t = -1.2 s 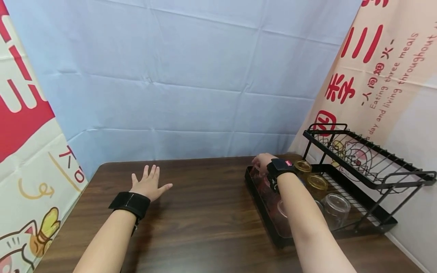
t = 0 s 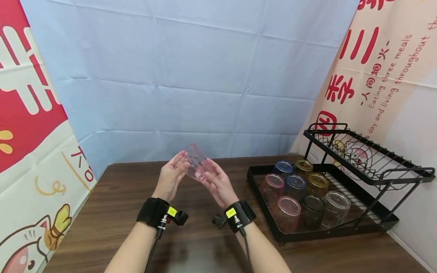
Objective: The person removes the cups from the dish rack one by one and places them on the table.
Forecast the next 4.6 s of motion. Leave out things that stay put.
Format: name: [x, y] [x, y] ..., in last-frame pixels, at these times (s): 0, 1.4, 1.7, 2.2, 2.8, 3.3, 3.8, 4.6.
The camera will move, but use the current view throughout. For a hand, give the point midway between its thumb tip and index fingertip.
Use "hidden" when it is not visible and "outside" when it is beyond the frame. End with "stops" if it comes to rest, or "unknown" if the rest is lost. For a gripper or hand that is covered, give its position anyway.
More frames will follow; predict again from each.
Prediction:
pink translucent cup: [196, 162] [146, 199] [147, 199] [146, 196] stops
pink translucent cup: [272, 187] [271, 187] [271, 188] [274, 175] [202, 168] [194, 174] [189, 196] [187, 195]
left hand: [191, 155] [147, 191] [148, 193] [138, 180] [194, 161] [188, 168] [191, 190] [187, 192]
right hand: [210, 164] [275, 188] [276, 188] [279, 170] [214, 168] [238, 165] [287, 210] [291, 213]

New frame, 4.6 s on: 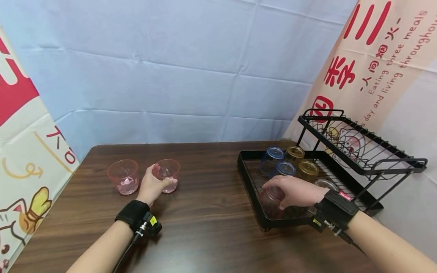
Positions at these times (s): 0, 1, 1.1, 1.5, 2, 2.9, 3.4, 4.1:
pink translucent cup: [167, 175] [157, 153] stops
pink translucent cup: [272, 200] [208, 127] [203, 133] [209, 130] [207, 167] [208, 177] [205, 172] [205, 172]
blue translucent cup: [272, 161] [272, 161] [272, 161] [272, 161] [272, 161] [267, 158] [267, 146] [215, 136]
left hand: [170, 172] [194, 128] [194, 130] [205, 127] [213, 163] [214, 176] [209, 161] [213, 138]
right hand: [276, 199] [228, 135] [220, 140] [223, 142] [264, 147] [274, 156] [273, 145] [231, 148]

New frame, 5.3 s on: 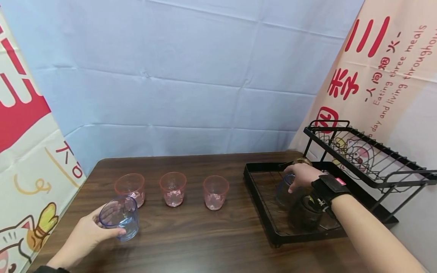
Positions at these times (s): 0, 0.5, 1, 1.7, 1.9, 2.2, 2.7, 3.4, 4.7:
blue translucent cup: [287, 190] [286, 189] [286, 189] [269, 161] [235, 155] [205, 161] [200, 165] [174, 199] [170, 219]
left hand: [126, 216] [126, 219] [125, 219] [135, 161] [171, 158] [196, 158] [200, 162] [181, 194] [176, 212]
right hand: [292, 183] [293, 183] [293, 183] [276, 157] [250, 154] [225, 166] [217, 173] [271, 185] [309, 208]

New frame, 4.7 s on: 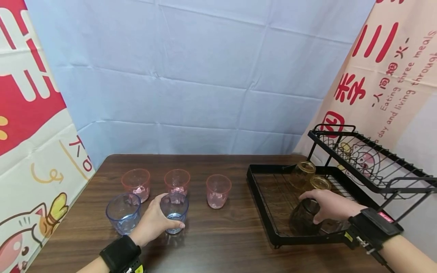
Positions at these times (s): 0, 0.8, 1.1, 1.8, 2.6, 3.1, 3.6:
blue translucent cup: [174, 213] [177, 204] stops
dark gray translucent cup: [305, 216] [271, 162] [221, 166] [223, 190] [223, 219] [222, 218] [220, 215]
left hand: [180, 208] [201, 174] [215, 165] [226, 184] [227, 212] [224, 214] [223, 207]
right hand: [310, 211] [285, 162] [241, 168] [262, 179] [299, 166] [302, 168] [301, 165]

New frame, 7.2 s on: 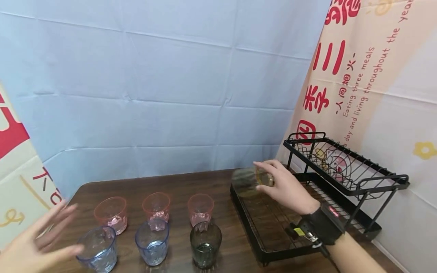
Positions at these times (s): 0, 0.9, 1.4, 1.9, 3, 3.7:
amber translucent cup: [251, 180] [185, 196] [164, 228] outside hidden outside
clear colorless cup: [309, 228] [309, 228] [309, 228] [314, 222] [306, 218] [207, 203]
left hand: [82, 220] [178, 190] [167, 220] [166, 269] unknown
right hand: [259, 175] [206, 195] [264, 196] [319, 212] [312, 208] [236, 201]

